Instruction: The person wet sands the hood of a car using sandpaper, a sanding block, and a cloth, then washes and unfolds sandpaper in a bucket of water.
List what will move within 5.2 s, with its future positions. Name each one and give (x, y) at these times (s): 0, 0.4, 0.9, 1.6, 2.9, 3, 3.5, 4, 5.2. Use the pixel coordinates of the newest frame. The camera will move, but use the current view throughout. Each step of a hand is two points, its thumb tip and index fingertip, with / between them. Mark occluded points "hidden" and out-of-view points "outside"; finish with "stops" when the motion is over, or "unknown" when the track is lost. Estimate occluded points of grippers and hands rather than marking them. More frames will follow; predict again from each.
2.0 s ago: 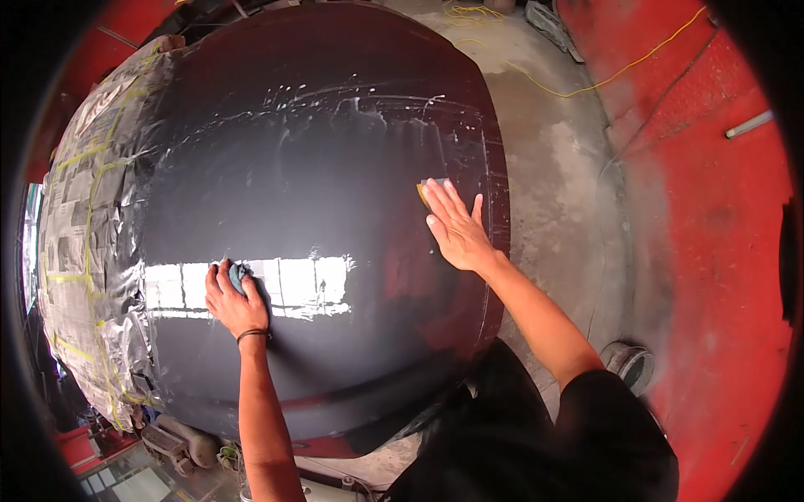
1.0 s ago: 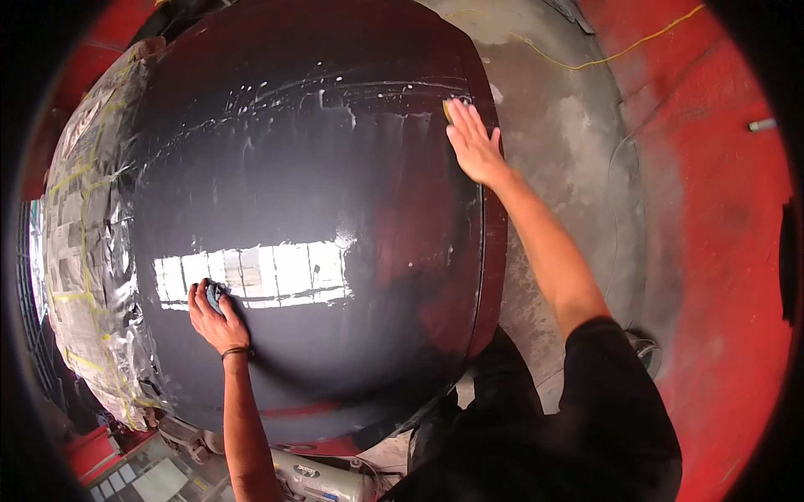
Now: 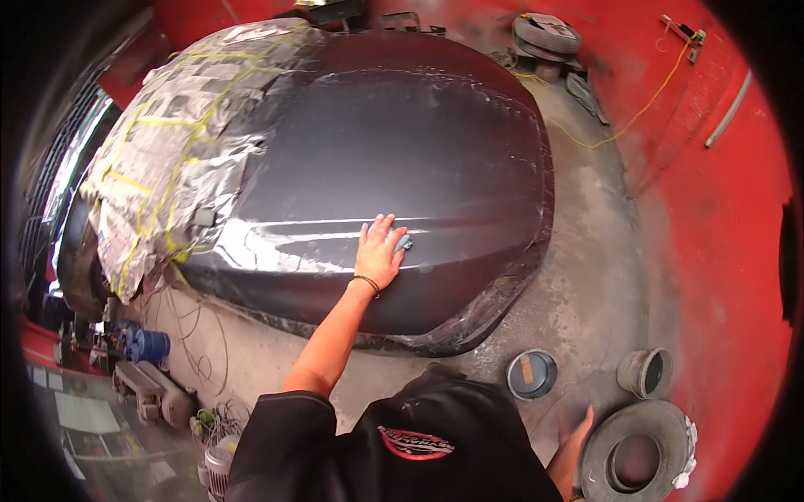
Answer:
blue cloth: (403, 241) (427, 296) (481, 414) (515, 391) (546, 393) (563, 395) (529, 200) (466, 121) (292, 140)
yellow sanding block with gray sandpaper: (547, 368) (527, 464) (515, 411) (531, 375) (547, 354) (561, 336) (438, 198) (426, 196) (494, 171)
left hand: (402, 251)/(405, 229) (425, 320)/(436, 301) (521, 394)/(515, 405) (528, 373)/(522, 371) (546, 348)/(549, 344) (561, 331)/(566, 327) (431, 205)/(438, 175) (433, 208)/(430, 179) (492, 190)/(500, 175)
right hand: (592, 407)/(584, 402) (542, 463)/(534, 455) (530, 401)/(523, 396) (543, 376)/(533, 373) (577, 381)/(562, 379) (587, 381)/(576, 381) (510, 167)/(510, 182) (416, 114)/(438, 111) (526, 254)/(534, 250)

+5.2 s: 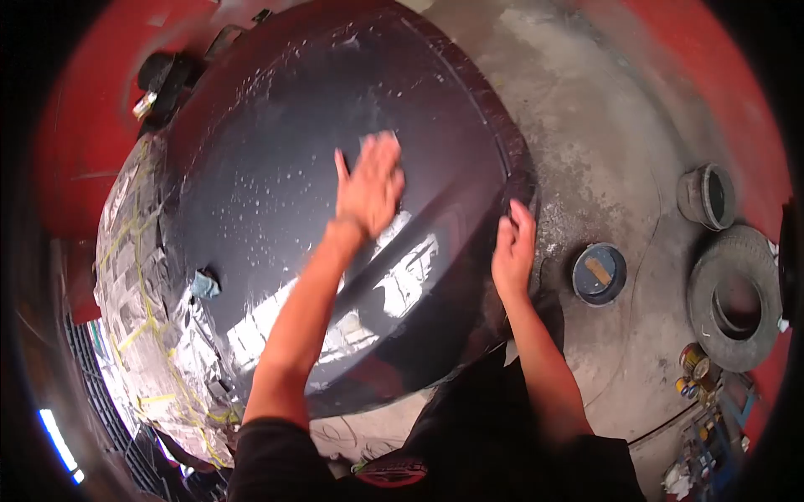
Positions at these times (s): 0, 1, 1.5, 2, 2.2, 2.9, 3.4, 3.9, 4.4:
yellow sanding block with gray sandpaper: (382, 147) (444, 124) (452, 133) (460, 144) (464, 148) (505, 101) (505, 109) (440, 87) (450, 110)
left hand: (400, 175)/(395, 142) (448, 136)/(444, 110) (458, 141)/(453, 118) (474, 161)/(461, 140) (474, 175)/(476, 142) (501, 90)/(508, 101) (498, 109)/(500, 110) (355, 135)/(337, 120) (327, 148)/(303, 138)
right hand: (505, 221)/(513, 203) (373, 456)/(377, 415) (409, 471)/(387, 458) (403, 446)/(366, 449) (505, 305)/(440, 344) (524, 91)/(518, 97) (519, 101)/(524, 103) (440, 107)/(433, 85) (447, 140)/(443, 110)

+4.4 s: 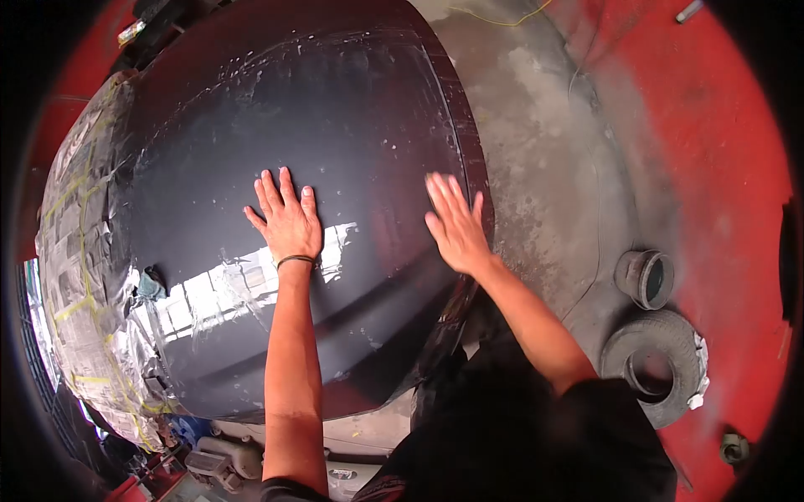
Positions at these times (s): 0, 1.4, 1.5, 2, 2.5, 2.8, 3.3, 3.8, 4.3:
yellow sanding block with gray sandpaper: (440, 186) (415, 150) (406, 126) hidden hidden hidden hidden hidden hidden
right hand: (428, 217)/(433, 182) (420, 182)/(405, 155) (416, 153)/(398, 131) (377, 121)/(364, 100) (333, 119)/(321, 101) (327, 172)/(305, 152) (285, 70)/(281, 58) (337, 56)/(336, 43) (384, 74)/(380, 57)

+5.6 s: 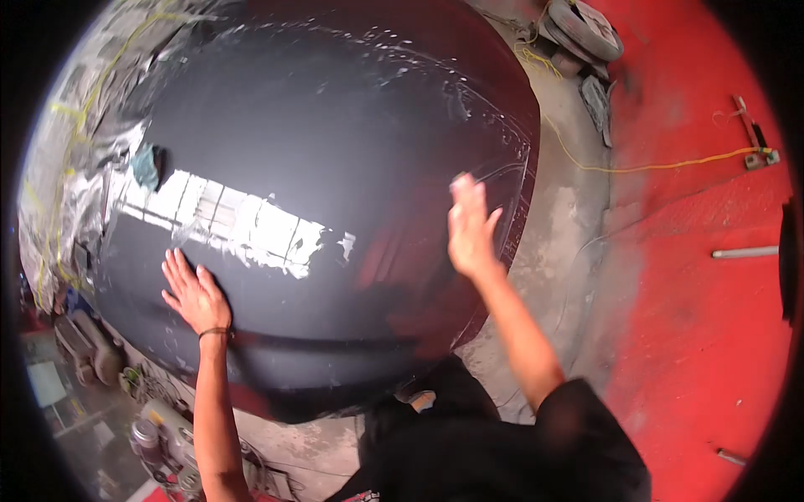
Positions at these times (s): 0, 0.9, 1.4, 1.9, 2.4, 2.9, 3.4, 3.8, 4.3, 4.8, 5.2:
yellow sanding block with gray sandpaper: hidden (415, 327) (324, 220) (315, 223) (327, 154) (347, 142) (380, 128) (398, 218) (436, 221) (485, 169) (526, 218)
right hand: (456, 209)/(460, 182) (416, 339)/(423, 322) (339, 251)/(330, 226) (346, 234)/(310, 222) (359, 167)/(328, 157) (376, 158)/(345, 144) (406, 146)/(382, 129) (428, 228)/(401, 216) (463, 233)/(441, 217) (507, 179)/(488, 168) (546, 202)/(530, 207)

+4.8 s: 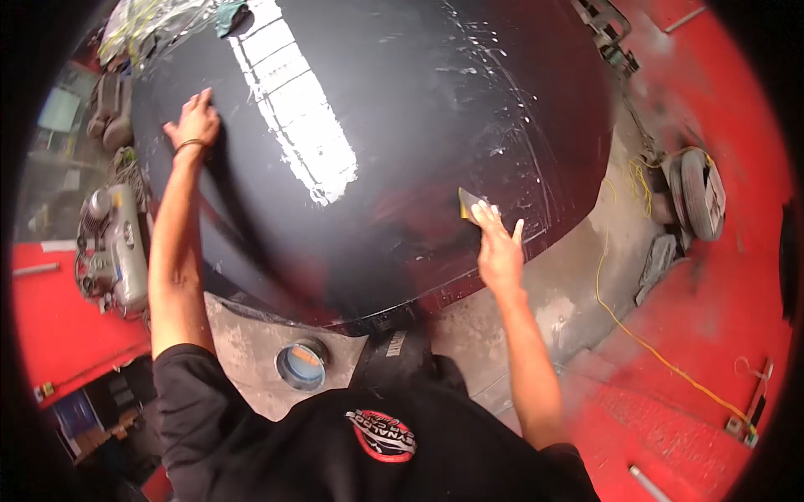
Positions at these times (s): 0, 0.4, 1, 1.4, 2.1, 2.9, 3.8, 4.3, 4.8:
yellow sanding block with gray sandpaper: (472, 207) (447, 271) (441, 191) hidden hidden hidden (492, 244) (517, 234) (517, 188)
left hand: (210, 109)/(205, 91) (471, 280)/(478, 251) (440, 182)/(422, 160) (473, 174)/(447, 154) (417, 144)/(381, 138) (486, 236)/(456, 254) (518, 223)/(488, 239) (546, 230)/(522, 217) (546, 194)/(524, 175)
right hand: (486, 232)/(476, 208) (479, 274)/(460, 265) unknown

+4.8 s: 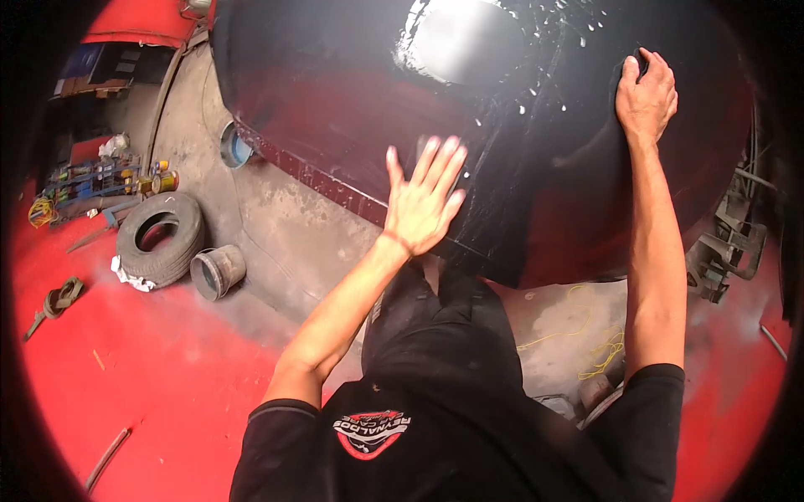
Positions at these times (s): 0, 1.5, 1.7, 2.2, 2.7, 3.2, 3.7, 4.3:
left hand: (460, 192)/(459, 150) outside outside outside outside (309, 34)/(286, 18) (330, 54)/(312, 27) (300, 69)/(286, 44)
right hand: (629, 58)/(644, 48) (631, 60)/(645, 49) (631, 61)/(645, 51) (633, 60)/(644, 48) (635, 61)/(648, 53) (640, 64)/(650, 53) (594, 50)/(623, 44) (596, 53)/(624, 47)

